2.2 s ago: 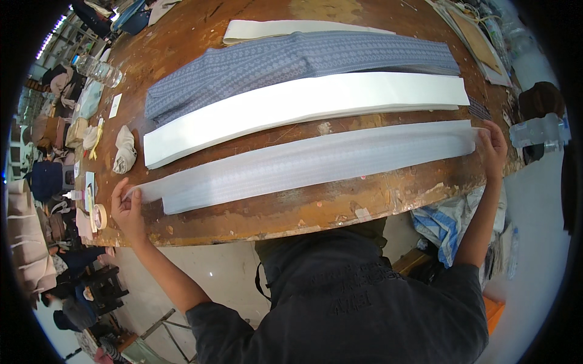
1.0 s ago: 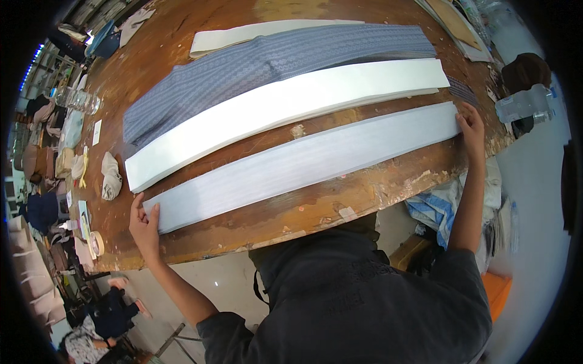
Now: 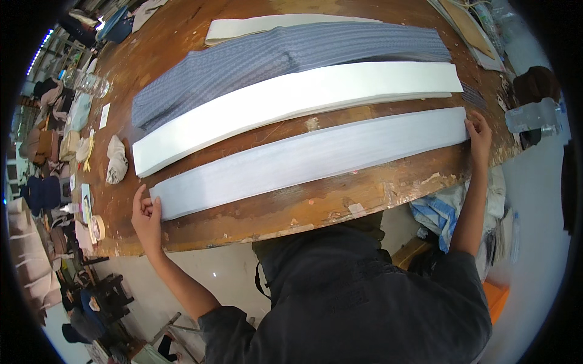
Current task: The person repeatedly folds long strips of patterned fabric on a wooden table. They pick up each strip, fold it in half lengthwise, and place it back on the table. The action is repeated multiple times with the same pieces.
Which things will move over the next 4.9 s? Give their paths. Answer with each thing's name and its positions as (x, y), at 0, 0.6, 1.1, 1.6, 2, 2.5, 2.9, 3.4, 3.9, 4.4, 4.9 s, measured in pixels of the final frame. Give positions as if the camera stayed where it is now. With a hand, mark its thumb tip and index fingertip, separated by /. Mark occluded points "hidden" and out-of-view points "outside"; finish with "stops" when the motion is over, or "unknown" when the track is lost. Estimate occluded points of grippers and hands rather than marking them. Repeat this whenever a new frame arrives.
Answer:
blue patterned fabric strip: (293, 47) (293, 47) (293, 47) (293, 50) (294, 48) (257, 86) (261, 59) (277, 117) (296, 150) (309, 151) (310, 155)
left hand: (157, 199)/(145, 185) (158, 200)/(147, 188) (162, 162)/(152, 149) (170, 164)/(162, 150) (203, 146)/(191, 126) (240, 102)/(230, 81) (140, 129)/(132, 109) (88, 181)/(84, 174) (87, 210)/(87, 204) (127, 189)/(132, 189) (146, 189)/(145, 189)
right hand: (467, 120)/(470, 113) (468, 120)/(471, 113) (422, 63)/(418, 49) (402, 54)/(398, 47) (388, 40)/(380, 29) (301, 105)/(279, 90) (365, 45)/(366, 35) (417, 106)/(420, 92) (479, 126)/(477, 117) (479, 111)/(477, 112) (467, 114)/(468, 115)

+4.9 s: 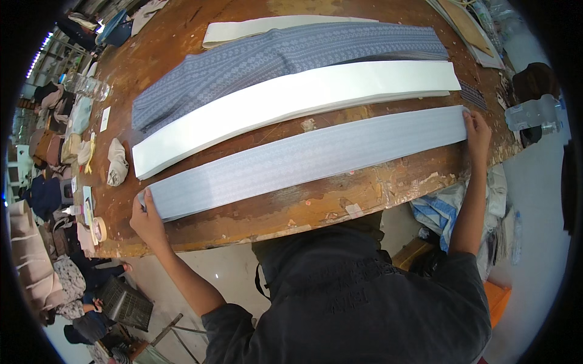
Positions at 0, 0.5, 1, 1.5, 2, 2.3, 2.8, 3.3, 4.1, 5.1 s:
white translucent interfacing strip: (296, 91) (296, 91) (296, 91) (296, 91) (296, 91) (296, 91) (296, 91) (296, 91) (295, 95) (298, 149)
left hand: (146, 191)/(145, 191) (153, 190)/(150, 192) (157, 190)/(151, 191) (157, 190)/(152, 191) (155, 194)/(150, 194) (155, 201)/(150, 193) (157, 201)/(152, 195) (167, 169)/(164, 152) (159, 166)/(151, 159) (111, 199)/(107, 192)
right hand: (466, 113)/(467, 113) (462, 113)/(465, 112) (467, 121)/(468, 116) (468, 122)/(469, 116) (467, 120)/(468, 116) (468, 120)/(468, 116) (470, 120)/(469, 116) (430, 97)/(424, 82) (451, 96)/(450, 88) (480, 131)/(481, 124)

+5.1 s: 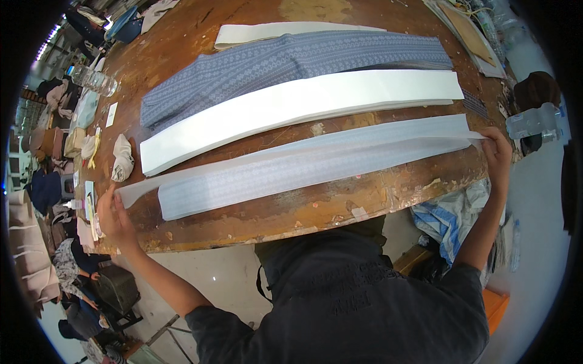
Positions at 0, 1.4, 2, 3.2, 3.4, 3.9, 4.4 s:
white translucent interfacing strip: (305, 153) (314, 163) (320, 159) (311, 161) stops
left hand: (116, 195)/(111, 187) (160, 191)/(149, 181) (160, 188)/(149, 177) (157, 195)/(147, 183) (158, 180)/(150, 166) (178, 166)/(171, 148) (178, 164)/(172, 148)
right hand: (481, 139)/(483, 132) (463, 126)/(467, 114) (468, 129)/(471, 120) (472, 123)/(476, 115) (457, 107)/(459, 94) (402, 64)/(393, 51) (400, 57)/(396, 51)

